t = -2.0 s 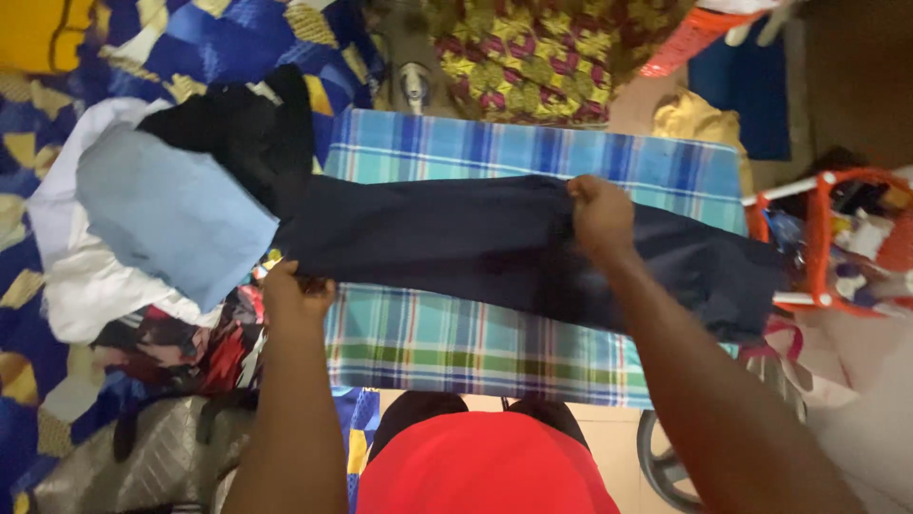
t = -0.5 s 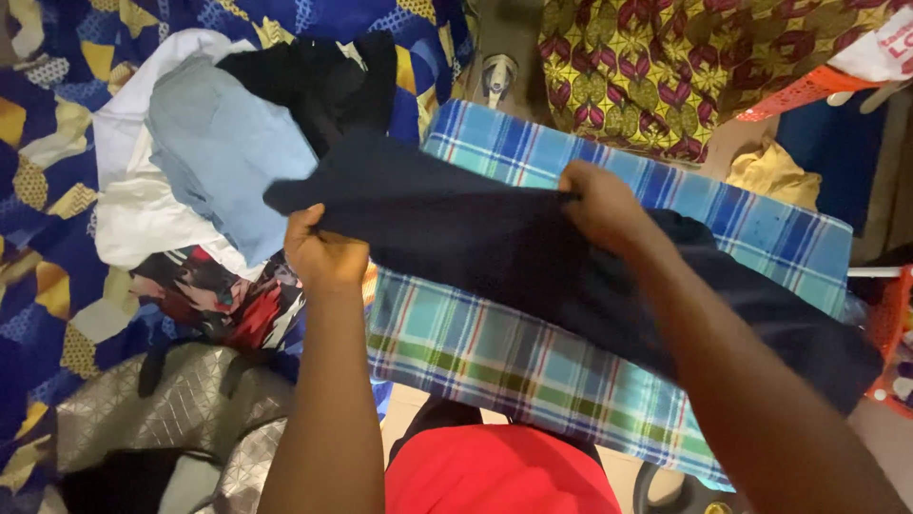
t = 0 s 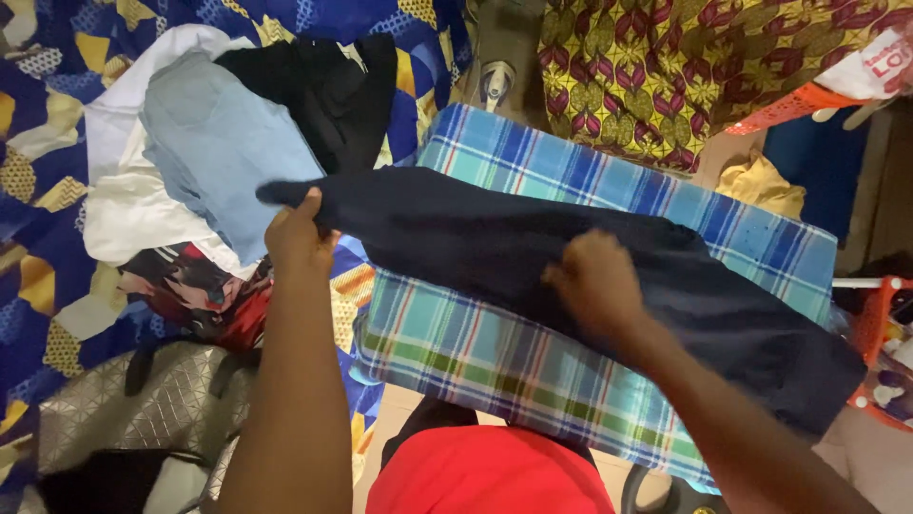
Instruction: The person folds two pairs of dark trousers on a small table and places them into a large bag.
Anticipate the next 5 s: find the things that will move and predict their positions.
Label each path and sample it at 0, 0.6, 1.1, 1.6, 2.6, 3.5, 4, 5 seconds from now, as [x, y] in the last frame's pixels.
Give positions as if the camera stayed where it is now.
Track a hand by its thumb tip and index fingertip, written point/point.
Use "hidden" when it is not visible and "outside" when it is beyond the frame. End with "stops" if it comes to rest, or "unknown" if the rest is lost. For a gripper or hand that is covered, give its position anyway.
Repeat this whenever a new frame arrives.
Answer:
navy blue trousers: [571, 264] [598, 275] [617, 279] [616, 285] [643, 304] [632, 292] [617, 266] [710, 304]
left hand: [312, 190]/[315, 189] [332, 205]/[308, 198] [544, 235]/[540, 221] [585, 217]/[567, 213] [717, 214]/[683, 214] [614, 288]/[593, 233] [356, 231]/[355, 236] [676, 391]/[718, 346]
right hand: [548, 277]/[573, 274] [579, 310]/[580, 301] [592, 337]/[599, 321] [598, 353]/[595, 342] [727, 356]/[770, 324] [733, 381]/[767, 343] [593, 323]/[628, 276] [702, 328]/[688, 315]

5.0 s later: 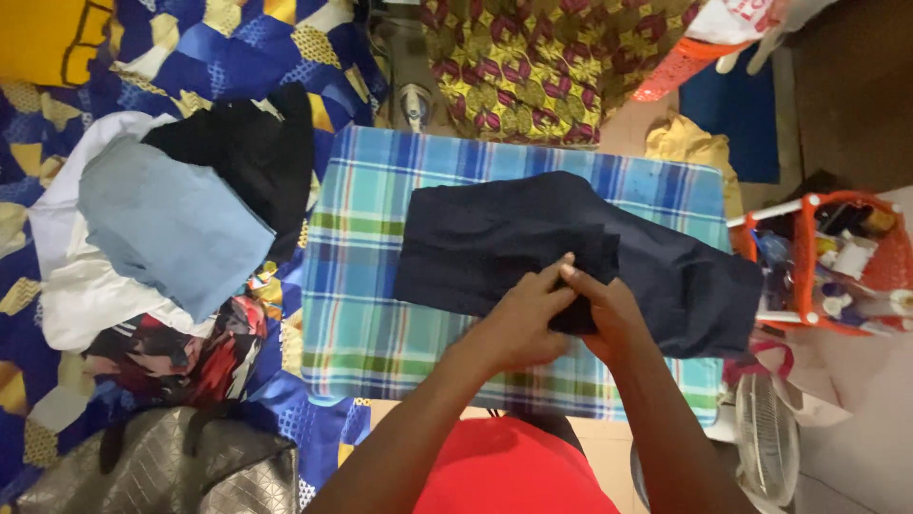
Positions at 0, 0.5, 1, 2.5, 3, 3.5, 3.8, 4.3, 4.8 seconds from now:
navy blue trousers: [571, 250] [594, 269] [606, 275] [598, 269] [533, 258] [530, 269] [520, 270] [536, 272] [530, 266]
left hand: [556, 332]/[581, 283] [476, 234]/[486, 202] [541, 188]/[526, 192] [495, 208]/[479, 213] [408, 226]/[402, 229] [419, 218]/[402, 229] [395, 194]/[400, 210] [427, 206]/[425, 205] [425, 263]/[418, 249]
right hand: [572, 273]/[565, 266] [665, 287]/[653, 279] [727, 301]/[725, 288] [744, 279]/[767, 275] [491, 305]/[501, 251] [533, 321]/[552, 278] [587, 307]/[625, 267] [454, 362]/[446, 309] [417, 231]/[425, 210]

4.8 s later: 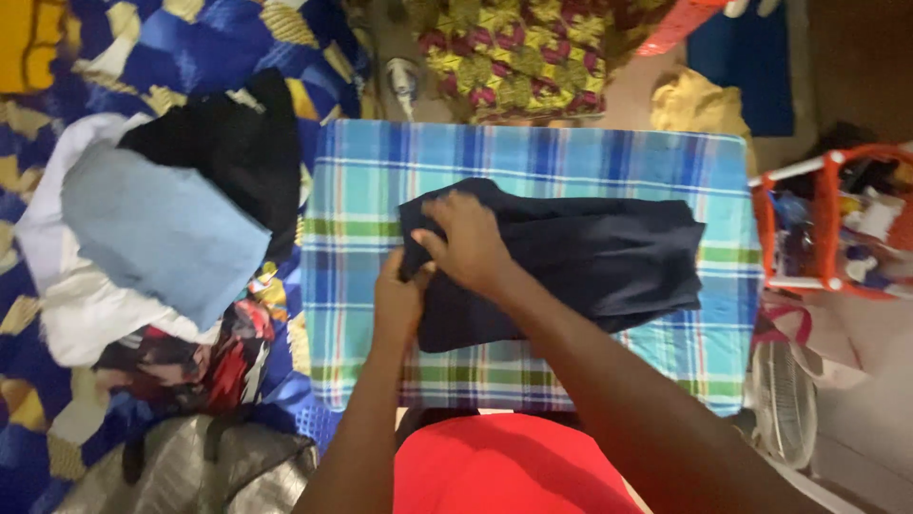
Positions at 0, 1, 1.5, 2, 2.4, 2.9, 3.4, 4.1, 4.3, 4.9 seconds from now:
navy blue trousers: [545, 264] [538, 260] [544, 257] [539, 262] [537, 267] [538, 272] [576, 273] [658, 255] [652, 247] [640, 255]
left hand: [432, 267]/[423, 252] [429, 277]/[413, 276] [436, 284]/[409, 279] [402, 226]/[405, 217] [430, 224]/[413, 223] [430, 216]/[392, 217] [525, 245]/[510, 217] [707, 233]/[690, 219] [693, 266]/[685, 241] [615, 256]/[549, 246]
right hand: [420, 237]/[428, 213] [404, 238]/[417, 234] [395, 225]/[422, 221] [441, 235]/[445, 223] [542, 264]/[557, 228] [607, 269]/[643, 235] [565, 267]/[584, 225] [699, 264]/[682, 246] [689, 252]/[680, 237] [697, 243]/[705, 234]

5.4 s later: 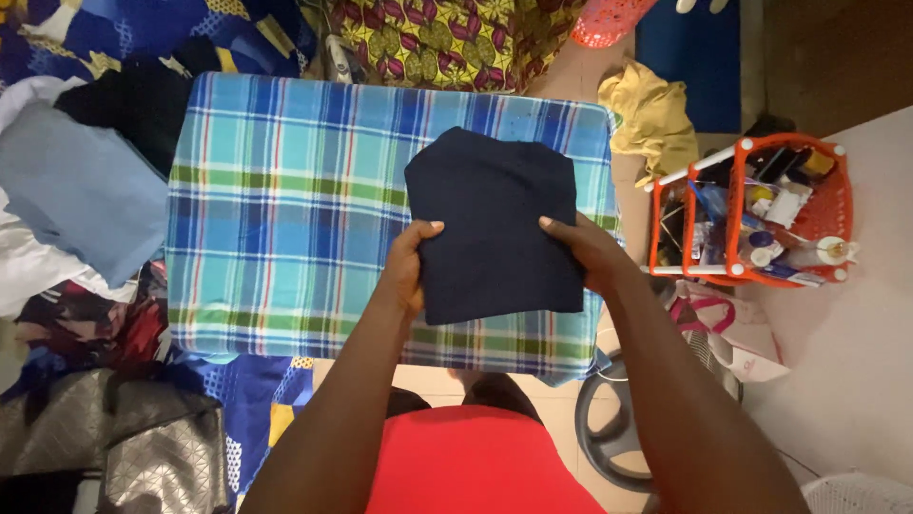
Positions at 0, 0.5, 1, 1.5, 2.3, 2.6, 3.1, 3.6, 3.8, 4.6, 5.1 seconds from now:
navy blue trousers: [494, 228] [393, 283] [95, 372] [71, 371] outside outside outside outside outside [72, 441] [60, 454]
large silver patterned bag: [107, 450] [107, 450] [107, 450] [107, 450] [107, 450] [107, 450] [107, 450] [51, 504] [50, 510] outside [113, 495]
left hand: [436, 228]/[460, 226] [300, 310]/[336, 293] [7, 430]/[36, 388] [7, 432]/[35, 409] outside outside outside outside outside [95, 446]/[114, 437] [65, 455]/[89, 469]
right hand: [543, 222]/[536, 215] [470, 269]/[446, 277] [135, 344]/[159, 324] [75, 336]/[98, 327] outside outside outside/[10, 493] [1, 416]/[14, 409] [13, 449]/[22, 438] [14, 455]/[29, 449] [53, 434]/[81, 420]

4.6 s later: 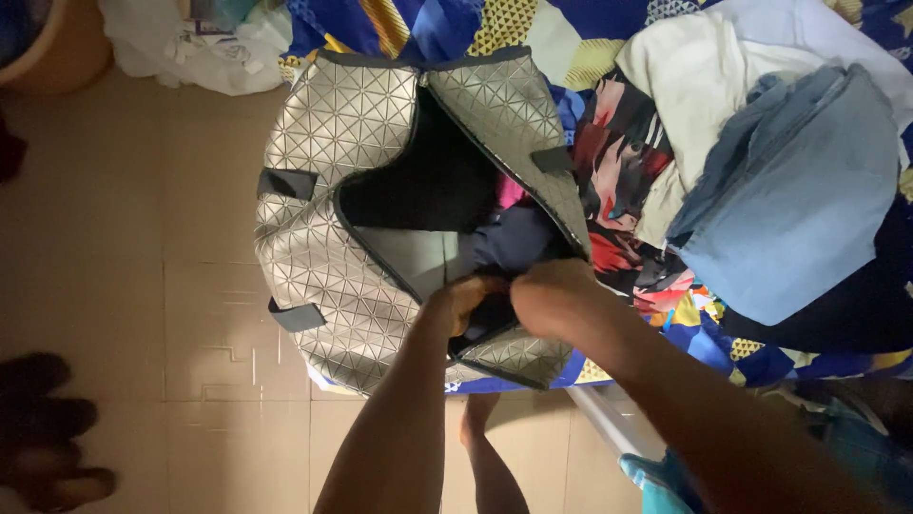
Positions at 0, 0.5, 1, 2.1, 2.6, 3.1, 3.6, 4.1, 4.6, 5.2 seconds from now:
navy blue trousers: [511, 250] [499, 249] [532, 259] hidden hidden hidden hidden hidden hidden hidden
long black garment: [863, 307] [863, 307] [863, 307] [863, 307] [863, 307] [863, 307] outside outside outside hidden
large silver patterned bag: [421, 221] [426, 227] [432, 221] [493, 205] stops
left hand: [505, 290]/[510, 298] [503, 277]/[476, 280] [535, 312]/[545, 245] [620, 258]/[621, 234] [791, 342]/[790, 319] [805, 312]/[804, 285] [853, 283]/[850, 257] [818, 317]/[813, 290] outside outside
right hand: [536, 308]/[536, 305] [526, 243]/[536, 258] [538, 347]/[553, 329] [801, 348]/[754, 320] outside outside/[905, 347] [883, 278]/[883, 279] outside outside outside

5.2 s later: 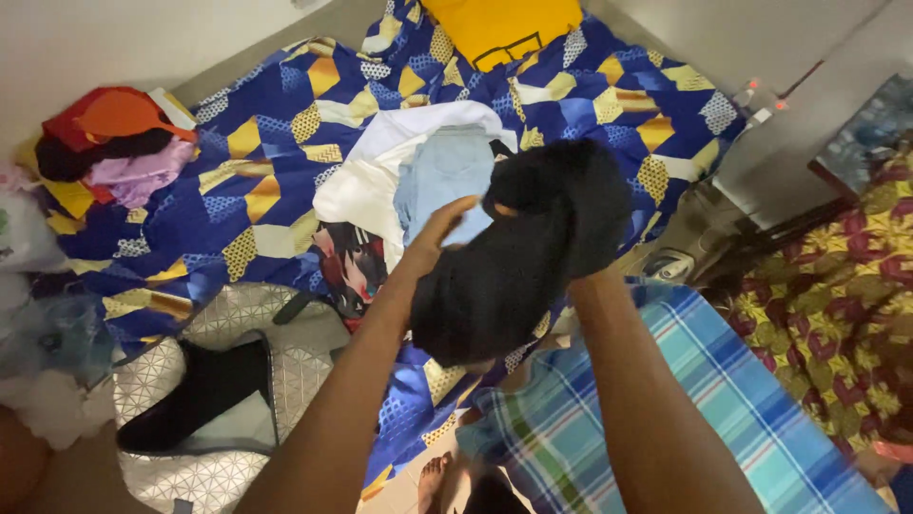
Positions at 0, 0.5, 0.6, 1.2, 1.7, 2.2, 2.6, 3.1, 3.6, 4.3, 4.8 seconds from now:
long black garment: [521, 257] [694, 244] [738, 268] outside outside outside outside outside outside [713, 511] [703, 499]
left hand: [482, 262]/[491, 210] [488, 245]/[500, 214] [512, 233]/[520, 204] [748, 486]/[759, 456] [765, 508]/[736, 469] outside [648, 383]/[657, 376] [625, 385]/[615, 357] [651, 315]/[657, 299] [561, 259]/[562, 251] [557, 281]/[551, 275]
right hand: [552, 214]/[576, 186] [756, 225]/[780, 203] [826, 255]/[848, 234] outside outside outside outside outside outside outside outside

